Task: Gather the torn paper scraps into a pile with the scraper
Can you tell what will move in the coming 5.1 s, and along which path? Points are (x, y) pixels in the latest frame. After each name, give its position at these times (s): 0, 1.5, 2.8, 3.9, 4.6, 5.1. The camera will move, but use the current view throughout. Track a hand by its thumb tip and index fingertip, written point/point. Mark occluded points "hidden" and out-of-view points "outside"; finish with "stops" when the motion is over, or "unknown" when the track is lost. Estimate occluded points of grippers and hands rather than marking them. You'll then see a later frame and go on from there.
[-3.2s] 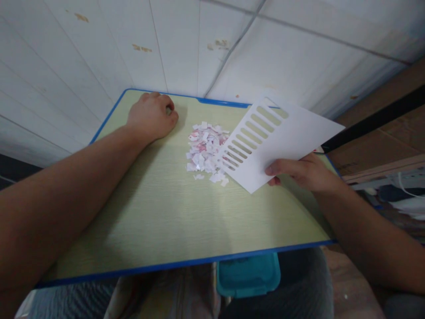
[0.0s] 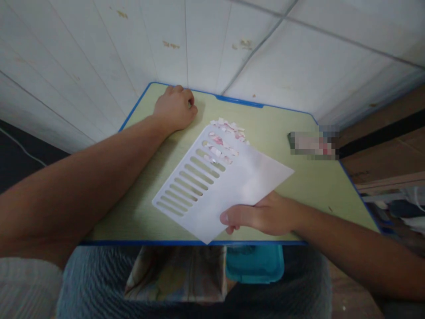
white slotted plastic scraper: (218, 182) (273, 131) (251, 141) (241, 160) (230, 186) (284, 118)
right hand: (214, 230)/(226, 232) (246, 161)/(258, 173) (250, 179)/(256, 183) (246, 193)/(252, 193) (249, 216)/(261, 218) (246, 157)/(255, 169)

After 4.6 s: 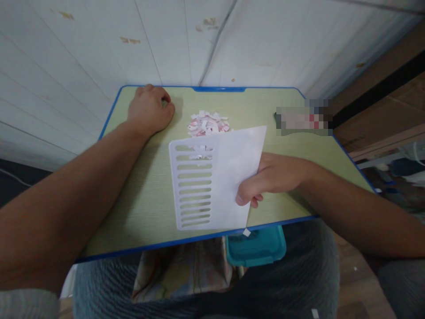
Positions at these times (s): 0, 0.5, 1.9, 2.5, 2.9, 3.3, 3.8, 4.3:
white slotted plastic scraper: (216, 179) (257, 98) (255, 104) (254, 105) (255, 103) (254, 106) (248, 112) (235, 119)
pile of torn paper scraps: (209, 132) (209, 132) (202, 140) (201, 140) (201, 141) (200, 140) (204, 136) (204, 136)
right hand: (238, 206)/(250, 205) (226, 147)/(238, 157) (234, 140)/(248, 146) (233, 144)/(245, 151) (234, 144)/(246, 150) (236, 143)/(250, 144) (231, 151)/(242, 159) (225, 159)/(235, 165)

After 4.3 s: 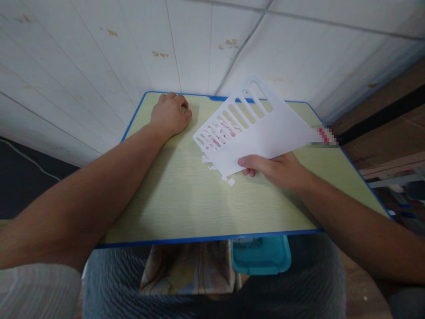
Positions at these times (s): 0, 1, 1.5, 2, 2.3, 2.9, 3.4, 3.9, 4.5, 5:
white slotted plastic scraper: (250, 128) (265, 121) (249, 134) (246, 138) (241, 150) (234, 175) (242, 156) (235, 176) (234, 186) (293, 105)
small white paper scrap: (231, 182) (234, 187) (233, 187) (237, 194) (242, 205) (250, 232) (249, 215) (255, 231) hidden hidden
right hand: (237, 165)/(246, 171) (246, 154)/(258, 159) (243, 166)/(251, 170) (242, 170)/(249, 172) (242, 182)/(249, 182) (247, 206)/(253, 204) (249, 187)/(254, 187) (248, 203)/(256, 202) (252, 211)/(260, 211) (259, 145)/(269, 151)

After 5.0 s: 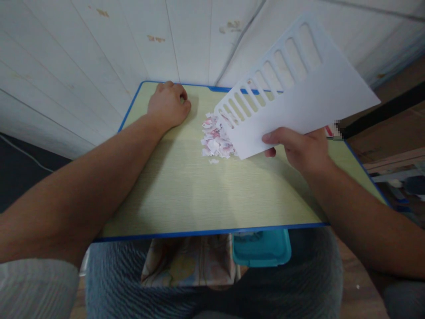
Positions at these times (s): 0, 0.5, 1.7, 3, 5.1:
white slotted plastic scraper: (299, 94) (279, 108) (289, 99) (284, 107) (230, 171)
right hand: (261, 137)/(272, 144) (255, 142)/(266, 148) (260, 136)/(271, 145) (258, 148)/(270, 152) (224, 208)/(233, 211)

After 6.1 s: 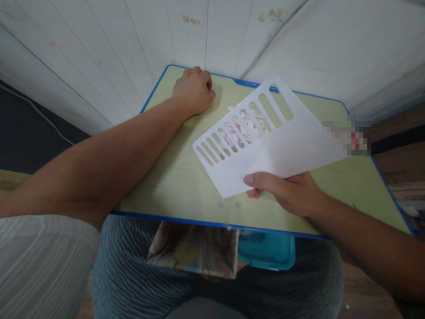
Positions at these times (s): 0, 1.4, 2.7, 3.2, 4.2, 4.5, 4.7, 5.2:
white slotted plastic scraper: (267, 142) (248, 162) (286, 127) (319, 105) (330, 98) (312, 107) (316, 105) (309, 111)
pile of torn paper scraps: (244, 129) (244, 129) (244, 129) (244, 129) (244, 130) (239, 130) (239, 130) (233, 127)
right hand: (239, 185)/(254, 197) (243, 198)/(252, 206) (253, 163)/(262, 178) (268, 135)/(275, 156) (281, 126)/(288, 150) (268, 132)/(277, 153) (268, 133)/(274, 153) (263, 139)/(275, 160)

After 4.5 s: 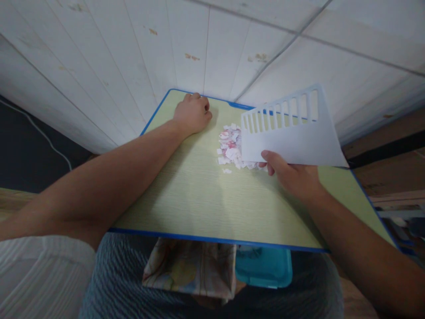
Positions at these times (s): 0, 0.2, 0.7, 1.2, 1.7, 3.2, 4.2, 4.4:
white slotted plastic scraper: (296, 131) (299, 129) (293, 134) (301, 129) (292, 132) (299, 133) (287, 142) (288, 141)
right hand: (261, 151)/(270, 169) (261, 151)/(267, 169) (257, 156)/(268, 176) (265, 150)/(270, 168) (258, 155)/(268, 174) (266, 160)/(277, 173) (254, 168)/(265, 181) (260, 165)/(271, 179)

